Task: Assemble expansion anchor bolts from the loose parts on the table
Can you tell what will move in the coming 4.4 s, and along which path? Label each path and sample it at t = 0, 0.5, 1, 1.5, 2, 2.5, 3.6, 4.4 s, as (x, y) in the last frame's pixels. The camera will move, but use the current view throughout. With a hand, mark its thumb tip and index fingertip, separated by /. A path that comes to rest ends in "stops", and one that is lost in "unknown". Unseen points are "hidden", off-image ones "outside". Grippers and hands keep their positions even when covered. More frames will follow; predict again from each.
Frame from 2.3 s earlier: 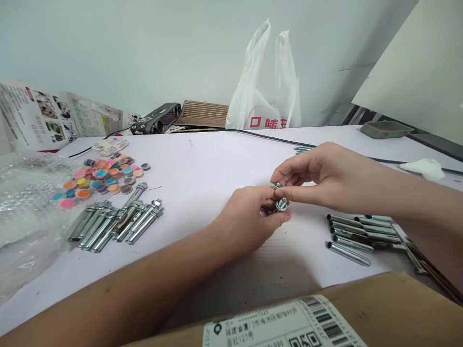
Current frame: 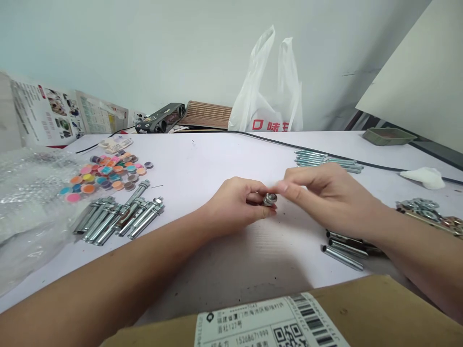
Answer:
silver anchor bolt with sleeve and washers: (267, 200) (266, 200) (267, 198) (263, 199) (269, 205) (264, 200) (130, 195) hidden
silver hex nut: (271, 199) (269, 198) (276, 196) (275, 193) (278, 201) (272, 198) (140, 187) hidden
left hand: (276, 212)/(276, 208) (276, 212)/(279, 208) (276, 209)/(277, 206) (281, 204)/(273, 188) (286, 214)/(278, 228) (266, 205)/(253, 218) (137, 192)/(126, 198) (273, 191)/(267, 197)
right hand: (277, 195)/(284, 210) (280, 195)/(295, 208) (273, 197)/(282, 202) (279, 197)/(283, 202) (293, 208)/(275, 212) (282, 198)/(282, 203) (325, 182)/(330, 176) (309, 167)/(322, 178)

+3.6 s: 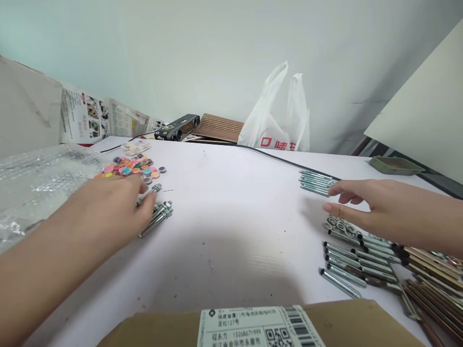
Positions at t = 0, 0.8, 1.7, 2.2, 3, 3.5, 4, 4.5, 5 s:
silver threaded bolt: hidden (316, 184) (255, 198) (257, 200) stops
silver threaded bolt: hidden (306, 181) (312, 204) stops
silver expansion sleeve: (344, 237) (344, 237) (344, 237) (344, 237) (344, 237) (340, 234) (309, 205) (273, 215) (268, 220)
left hand: (154, 193)/(143, 197) (276, 207)/(270, 211) (260, 205)/(253, 212) (259, 208)/(251, 216) (259, 210)/(253, 217) stops
right hand: (327, 204)/(332, 198) (313, 188)/(325, 199) (357, 201)/(368, 197) (371, 199)/(385, 196) (349, 229)/(363, 233) (343, 234)/(351, 239) (312, 212)/(305, 210) (285, 223)/(272, 215) (274, 225)/(282, 227)

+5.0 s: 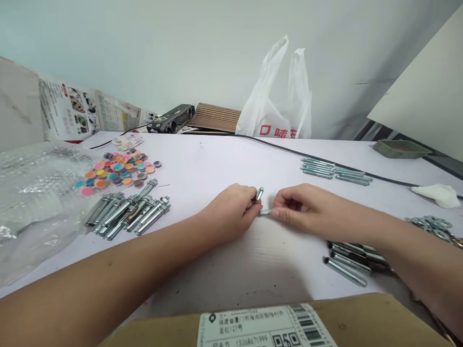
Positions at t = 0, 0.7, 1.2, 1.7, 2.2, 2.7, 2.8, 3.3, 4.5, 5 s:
silver expansion sleeve: (269, 212) (269, 182) (263, 181) (262, 178) (256, 195) (254, 200) (254, 199) (252, 197) stops
silver expansion sleeve: (343, 236) (343, 236) (343, 236) (343, 236) (343, 236) (343, 236) (343, 236) (329, 223) stops
right hand: (275, 217)/(284, 219) (267, 186)/(265, 187) (261, 183)/(262, 182) (261, 176)/(260, 173) (294, 194)/(297, 189) (341, 221)/(349, 222) (342, 224)/(347, 227) (327, 219)/(340, 222) (388, 189)/(393, 192) (394, 211)/(385, 212)

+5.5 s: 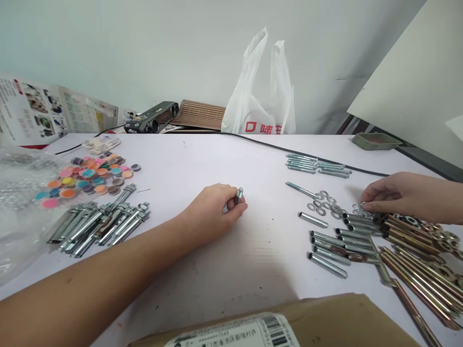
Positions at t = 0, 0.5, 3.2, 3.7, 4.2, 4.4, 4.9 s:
silver threaded bolt: (239, 196) (239, 196) (234, 195) (231, 192) (233, 191) (232, 190) (230, 185)
silver expansion sleeve: (237, 199) (237, 199) (231, 198) (228, 195) (231, 193) (229, 194) (227, 188)
silver flat washer: hidden hidden (237, 193) (234, 189) (235, 189) (234, 188) (231, 183)
small spring washer: hidden hidden (238, 191) (235, 187) (236, 187) (234, 186) (232, 182)
silver hex nut: hidden hidden hidden (387, 213) (287, 194) (236, 185) (233, 178)
left hand: (245, 204)/(240, 211) (244, 205)/(241, 211) (244, 200)/(232, 210) (242, 197)/(232, 207) (241, 197)/(233, 205) (240, 198)/(231, 205) (239, 193)/(224, 203)

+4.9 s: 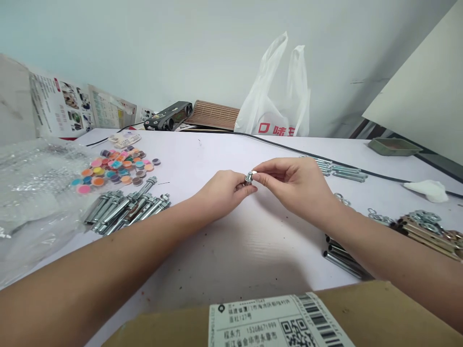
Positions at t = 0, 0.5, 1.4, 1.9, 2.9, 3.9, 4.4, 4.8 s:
silver threaded bolt: (247, 181) (245, 183) (246, 181) (244, 181) (245, 183) (239, 189) (158, 171) (162, 179)
silver expansion sleeve: (244, 184) (244, 184) (244, 184) (243, 183) (243, 185) (237, 191) (211, 190) (190, 189)
silver flat washer: (248, 179) (248, 179) (247, 179) (245, 178) (247, 181) (243, 184) (216, 182) (197, 181)
silver hex nut: (252, 174) (247, 179) (248, 175) (246, 174) (248, 179) (245, 181) (163, 167) (167, 174)
left hand: (256, 189)/(240, 198) (255, 187)/(251, 196) (255, 188)/(241, 199) (256, 190)/(240, 199) (255, 191)/(241, 199) (248, 196)/(222, 201) (174, 180)/(144, 189) (172, 179)/(151, 190)
right hand: (257, 177)/(252, 175) (254, 179)/(246, 174) (259, 177)/(248, 168) (275, 163)/(254, 177) (265, 174)/(248, 178) (269, 180)/(263, 164) (298, 169)/(296, 159) unknown

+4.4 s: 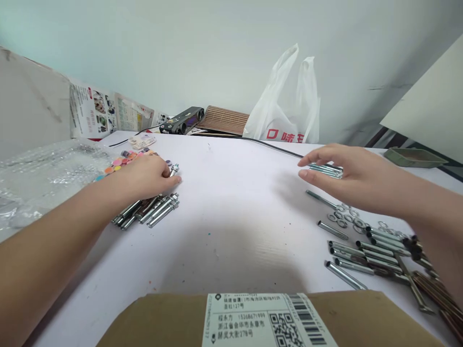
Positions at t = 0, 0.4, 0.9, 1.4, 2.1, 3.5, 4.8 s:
silver threaded bolt: (170, 172) (173, 178) (178, 185) stops
silver threaded bolt: (320, 200) (320, 200) (320, 200) (310, 195) (271, 182) (266, 193) (273, 191)
silver expansion sleeve: (216, 191) (197, 189) (176, 187) stops
silver expansion sleeve: (333, 230) (333, 230) (314, 194) (311, 193) (284, 177) (286, 182) (273, 194)
silver flat washer: (222, 185) (203, 182) (183, 179) stops
silver hex nut: (175, 168) (177, 175) (185, 177) stops
left hand: (184, 180)/(157, 187) (182, 179)/(163, 188) (264, 199)/(249, 202) (272, 206)/(262, 217) (281, 196)/(275, 202) (277, 200)/(278, 205) (282, 198)/(279, 203)

